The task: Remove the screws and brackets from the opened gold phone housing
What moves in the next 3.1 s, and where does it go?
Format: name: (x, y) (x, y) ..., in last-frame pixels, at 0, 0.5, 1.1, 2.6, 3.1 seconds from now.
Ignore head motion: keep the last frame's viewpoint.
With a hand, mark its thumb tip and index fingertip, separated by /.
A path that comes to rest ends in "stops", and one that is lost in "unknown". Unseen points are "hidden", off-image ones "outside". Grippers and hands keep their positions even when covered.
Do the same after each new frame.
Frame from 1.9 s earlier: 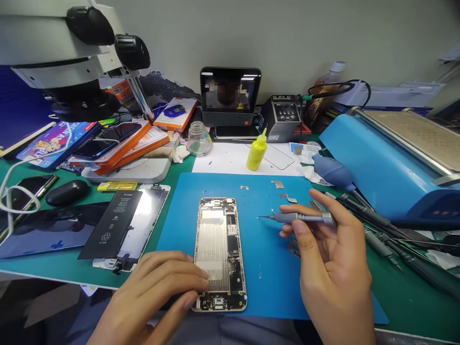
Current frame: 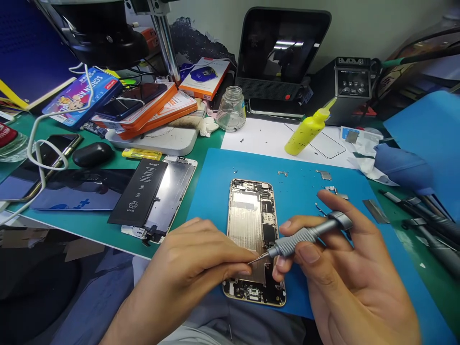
left hand: (248, 266)/(259, 265) (251, 267)/(261, 264) (244, 264)/(266, 258) (244, 273)/(262, 266) (246, 273)/(259, 270)
right hand: (303, 229)/(320, 193) (298, 232)/(321, 194) (295, 229)/(318, 193) (291, 233)/(311, 195) (291, 235)/(308, 197)

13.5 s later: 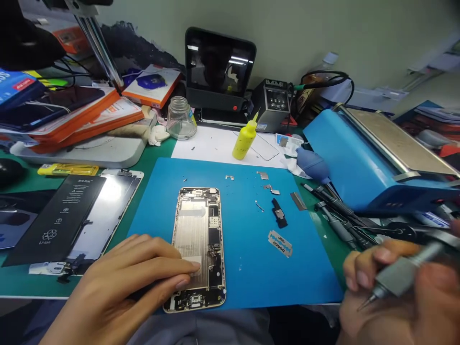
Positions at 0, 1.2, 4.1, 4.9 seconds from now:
silver precision screwdriver: (401, 274) (326, 247) (337, 237) (334, 234)
left hand: (180, 278)/(190, 268) (189, 290)/(216, 266) (235, 245)/(235, 243) (242, 201)/(226, 212)
right hand: (402, 247)/(454, 212) (319, 223)/(325, 200) (330, 223)/(323, 208) (331, 226)/(326, 209)

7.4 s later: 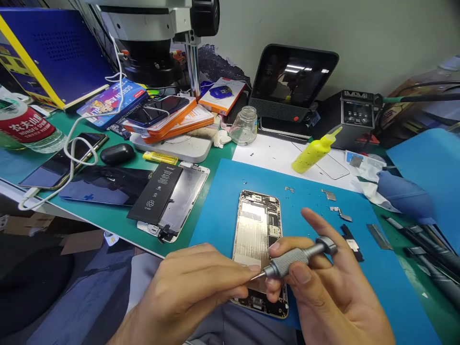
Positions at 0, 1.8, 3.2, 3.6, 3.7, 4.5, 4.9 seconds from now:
silver precision screwdriver: (296, 258) hidden hidden hidden hidden (356, 234) (411, 259)
left hand: (245, 290)/(262, 274) (232, 262)/(247, 255) (227, 256)/(245, 256) (220, 262)/(247, 256) (219, 267)/(246, 259) (262, 314)/(258, 265) (261, 304)/(260, 258)

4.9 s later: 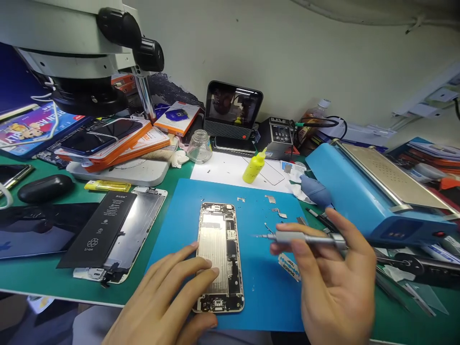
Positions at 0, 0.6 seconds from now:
silver precision screwdriver: (302, 239) (251, 272)
left hand: (214, 313)/(213, 268) (209, 305)/(220, 299)
right hand: (293, 236)/(315, 210) (258, 263)/(264, 227)

